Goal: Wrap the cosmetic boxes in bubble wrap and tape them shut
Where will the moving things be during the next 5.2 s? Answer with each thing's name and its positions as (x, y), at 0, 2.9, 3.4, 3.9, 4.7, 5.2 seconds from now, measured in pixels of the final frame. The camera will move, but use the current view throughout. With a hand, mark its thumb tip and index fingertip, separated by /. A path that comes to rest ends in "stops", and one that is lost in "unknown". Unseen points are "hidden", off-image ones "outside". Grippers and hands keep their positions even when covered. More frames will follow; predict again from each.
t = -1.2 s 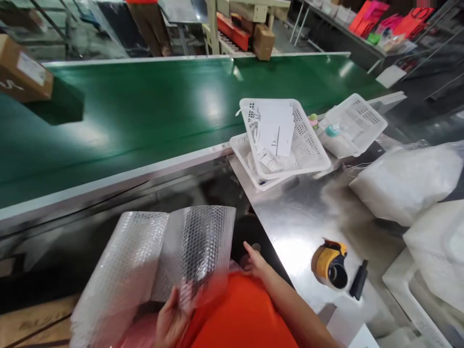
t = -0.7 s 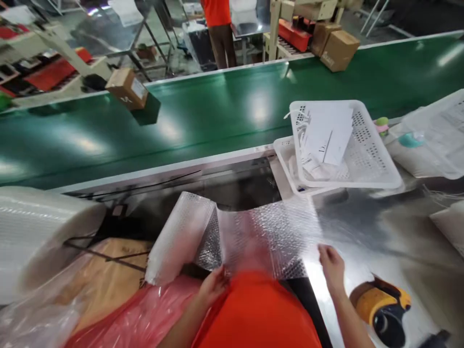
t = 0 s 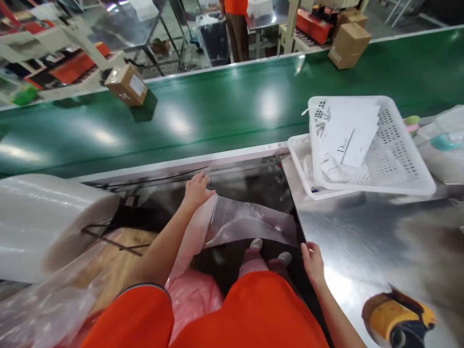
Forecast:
small bubble wrap roll: (194, 230) hidden (196, 217) (183, 244) hidden hidden

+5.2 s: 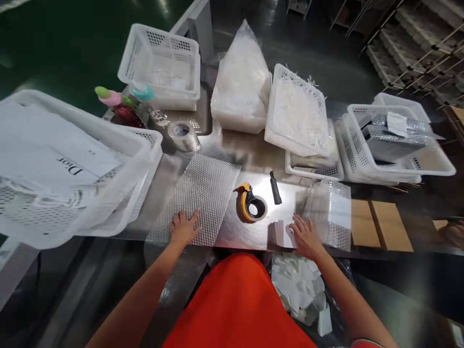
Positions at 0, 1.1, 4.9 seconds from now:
white Dior cosmetic box: (285, 234) (188, 200) (200, 189)
left hand: (198, 225)/(197, 210) (184, 233)/(185, 218) (203, 194)/(198, 197)
right hand: (300, 248)/(290, 228) (193, 210)/(194, 192) (207, 189)/(203, 180)

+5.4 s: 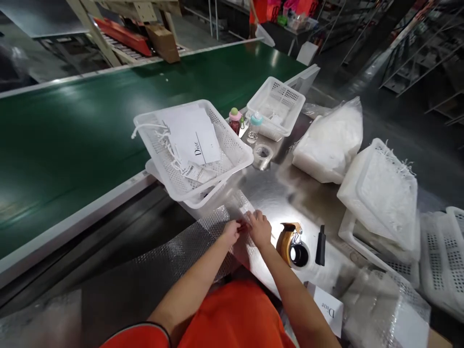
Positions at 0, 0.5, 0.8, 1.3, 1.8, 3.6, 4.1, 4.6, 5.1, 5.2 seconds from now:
black utility knife: (320, 246) (320, 246) (320, 246) (324, 241) (251, 228) (331, 257) stops
right hand: (248, 224)/(247, 213) (238, 229)/(241, 215) (243, 224)/(248, 210) (321, 242)/(329, 241) (256, 233)/(254, 226) (250, 227)/(245, 209) (247, 223)/(244, 209) (251, 222)/(245, 210) (244, 242)/(246, 228) (253, 245)/(255, 232)

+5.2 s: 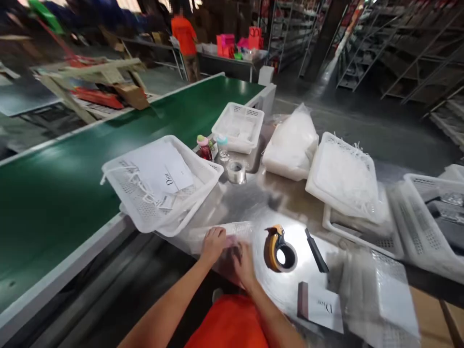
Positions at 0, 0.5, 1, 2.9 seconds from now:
white Dior cosmetic box: (227, 237) (222, 244) (221, 249) (231, 245)
yellow tape dispenser: (279, 250) (281, 247) (213, 260) (288, 238)
cut bubble wrap sheet: (222, 237) (220, 244) (218, 250) (230, 248)
left hand: (222, 237)/(226, 234) (215, 251)/(219, 246) (210, 252)/(216, 250) (235, 240)/(230, 233)
right hand: (237, 257)/(237, 244) (273, 254)/(276, 257) (225, 256)/(225, 266) (282, 249)/(283, 242)

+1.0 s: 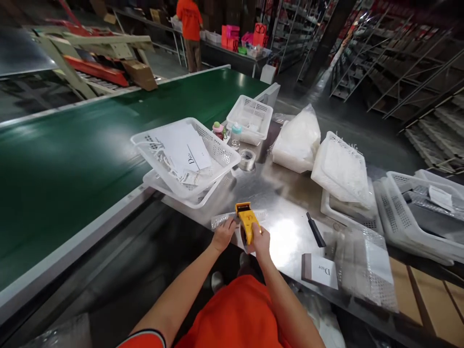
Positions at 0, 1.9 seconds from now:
white Dior cosmetic box: (239, 223) (251, 219)
yellow tape dispenser: (247, 222) (297, 216)
cut bubble wrap sheet: (238, 223) (250, 221)
left hand: (231, 224)/(235, 224) (255, 214)/(248, 210)
right hand: (254, 222)/(251, 232) (291, 225)/(291, 220)

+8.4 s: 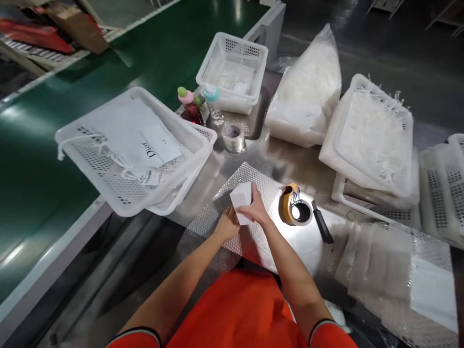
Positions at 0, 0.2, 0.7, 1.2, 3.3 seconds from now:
white Dior cosmetic box: (243, 203) (245, 203) (229, 201) (231, 200) (238, 202)
left hand: (238, 223)/(241, 209) (228, 225)/(230, 210) (227, 229)/(225, 209) (227, 229)/(225, 209) (240, 205)/(239, 207)
right hand: (237, 209)/(253, 183) (241, 207)/(254, 185) (234, 210)/(240, 186) (234, 209)/(241, 185) (246, 207)/(244, 204)

